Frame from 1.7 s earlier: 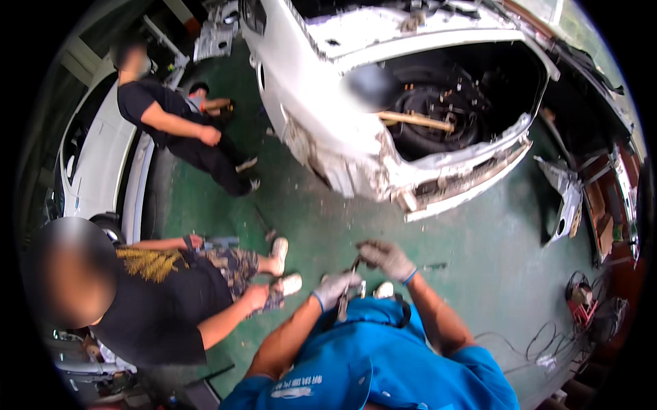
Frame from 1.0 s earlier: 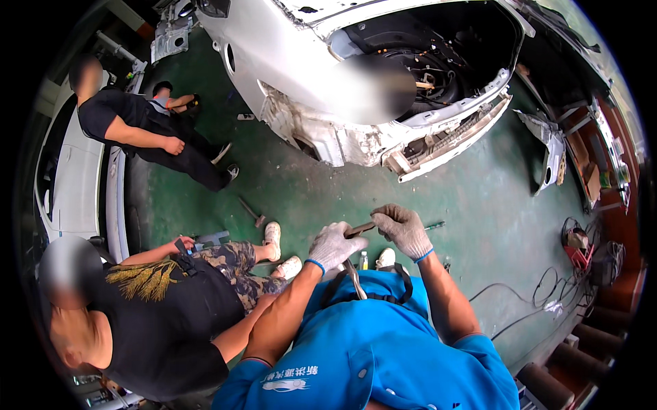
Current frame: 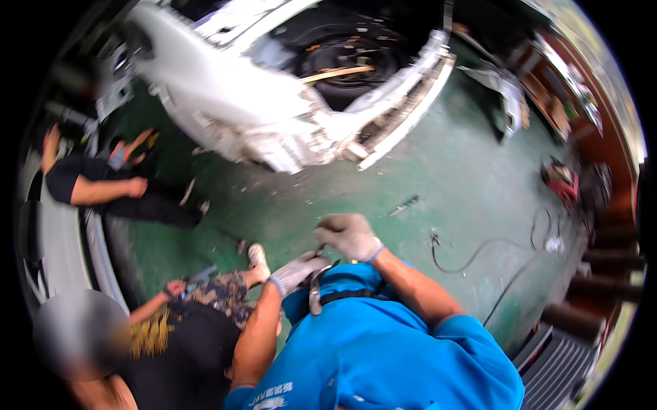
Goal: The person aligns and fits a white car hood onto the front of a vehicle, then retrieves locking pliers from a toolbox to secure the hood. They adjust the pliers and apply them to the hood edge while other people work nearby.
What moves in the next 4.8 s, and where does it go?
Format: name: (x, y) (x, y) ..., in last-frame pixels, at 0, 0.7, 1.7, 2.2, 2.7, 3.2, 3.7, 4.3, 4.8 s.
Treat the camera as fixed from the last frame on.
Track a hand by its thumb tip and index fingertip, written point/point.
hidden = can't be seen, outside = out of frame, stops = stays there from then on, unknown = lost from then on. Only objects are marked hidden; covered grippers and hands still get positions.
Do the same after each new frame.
silver locking pliers: (317, 268) (321, 223) (317, 224) (319, 236) (321, 248) (320, 255) (305, 252) (304, 293) (295, 273)
left hand: (328, 263)/(328, 261) (326, 241)/(299, 226) (327, 261)/(291, 221) (331, 258)/(322, 213) (329, 265)/(325, 239) (327, 266)/(322, 251) (313, 258)/(306, 247) (324, 280)/(329, 274) (312, 259)/(319, 249)
right hand: (320, 231)/(320, 230) (331, 234)/(333, 225) (339, 261)/(338, 247) (334, 270)/(329, 258) (335, 275)/(334, 270) (336, 275)/(336, 263) (338, 258)/(335, 236) (323, 267)/(339, 255) (325, 251)/(333, 238)

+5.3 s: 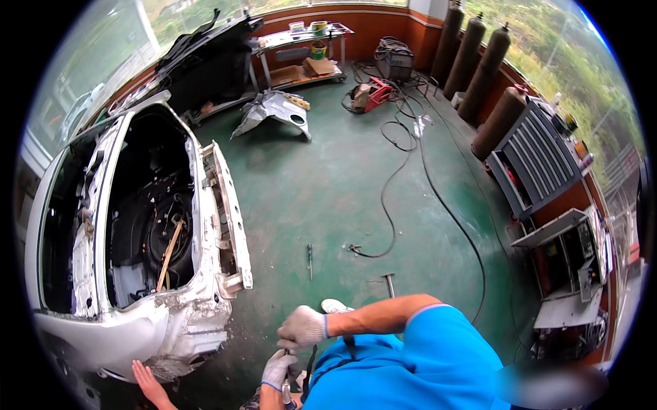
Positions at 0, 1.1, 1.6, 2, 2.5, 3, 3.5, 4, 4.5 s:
silver locking pliers: (286, 369) (361, 189) (417, 129) (428, 126) (442, 123) (456, 120) (474, 103) (483, 101) (483, 105)
blue-handled pliers: hidden (545, 112) (545, 112) (545, 112) (542, 113) (509, 98) (494, 92) stops
left hand: (295, 358)/(292, 354) (364, 196)/(357, 199) (417, 130)/(412, 127) (428, 128)/(419, 128) (440, 133)/(435, 132) (458, 120)/(453, 118) (482, 106)/(474, 104) (490, 103)/(482, 103) (491, 106)/(482, 107)
right hand: (281, 343)/(292, 336) (466, 219)/(463, 222) (505, 159)/(503, 161) (538, 114)/(538, 118) (543, 111)/(542, 113) (510, 103)/(502, 103) (496, 101)/(487, 84) (492, 92)/(485, 76) (493, 94)/(486, 79)

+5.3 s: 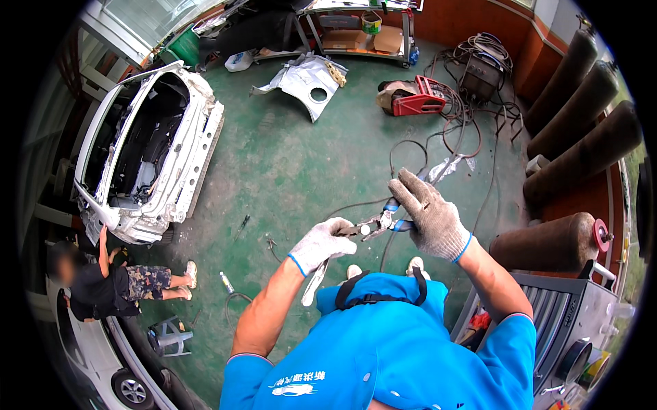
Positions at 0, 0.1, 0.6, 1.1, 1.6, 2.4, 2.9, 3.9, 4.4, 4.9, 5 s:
silver locking pliers: (343, 233) (343, 233) (344, 236) (347, 236) (344, 211) (339, 193) (343, 208) (349, 230) (348, 236) (352, 232) (348, 214)
left hand: (353, 248)/(354, 234) (353, 248)/(354, 235) (353, 250)/(354, 237) (356, 248)/(357, 241) (352, 221)/(344, 213) (346, 203)/(336, 194) (352, 218)/(350, 213) (358, 243)/(358, 235) (357, 250)/(358, 243) (359, 244)/(358, 239) (354, 223)/(347, 217)
right hand: (413, 224)/(392, 183) (411, 224)/(391, 183) (410, 229)/(394, 189) (410, 232)/(393, 202) (395, 231)/(395, 204) (383, 241)/(379, 226) (396, 240)/(392, 211) (403, 218)/(386, 188) (399, 224)/(384, 201) (402, 227)/(393, 211) (394, 224)/(391, 207)

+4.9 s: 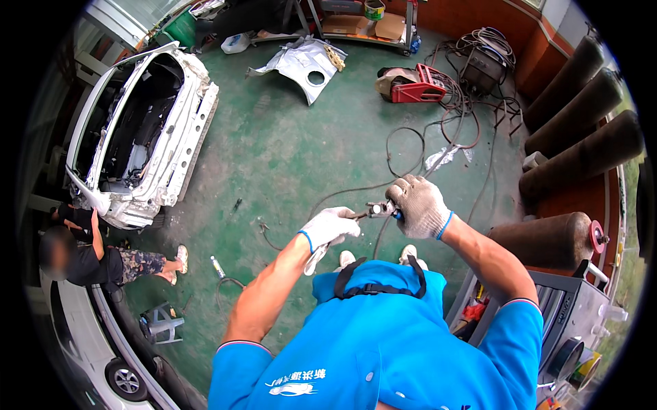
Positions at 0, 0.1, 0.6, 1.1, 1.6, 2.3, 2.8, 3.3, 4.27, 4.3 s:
silver locking pliers: (351, 217) (347, 199) (340, 182) (322, 179) (321, 202) (387, 198) (370, 213) (367, 196) (361, 209) (362, 209)
blue-handled pliers: (392, 209) (387, 198) (373, 219) (429, 224) (587, 314) hidden hidden hidden hidden hidden
left hand: (358, 231)/(356, 225) (353, 209)/(345, 201) (344, 189)/(337, 173) (329, 183)/(320, 174) (334, 208)/(332, 198) (392, 213)/(384, 197) (374, 227)/(367, 212) (369, 210)/(361, 192) (365, 221)/(357, 209) (366, 222)/(358, 209)
right hand: (403, 214)/(395, 197) (395, 211)/(393, 194) (365, 220)/(367, 220) (427, 214)/(424, 210) (583, 302)/(585, 317) (421, 217)/(421, 195) (405, 224)/(405, 209) (408, 194)/(401, 210) (392, 217)/(399, 205) (392, 215)/(399, 205)

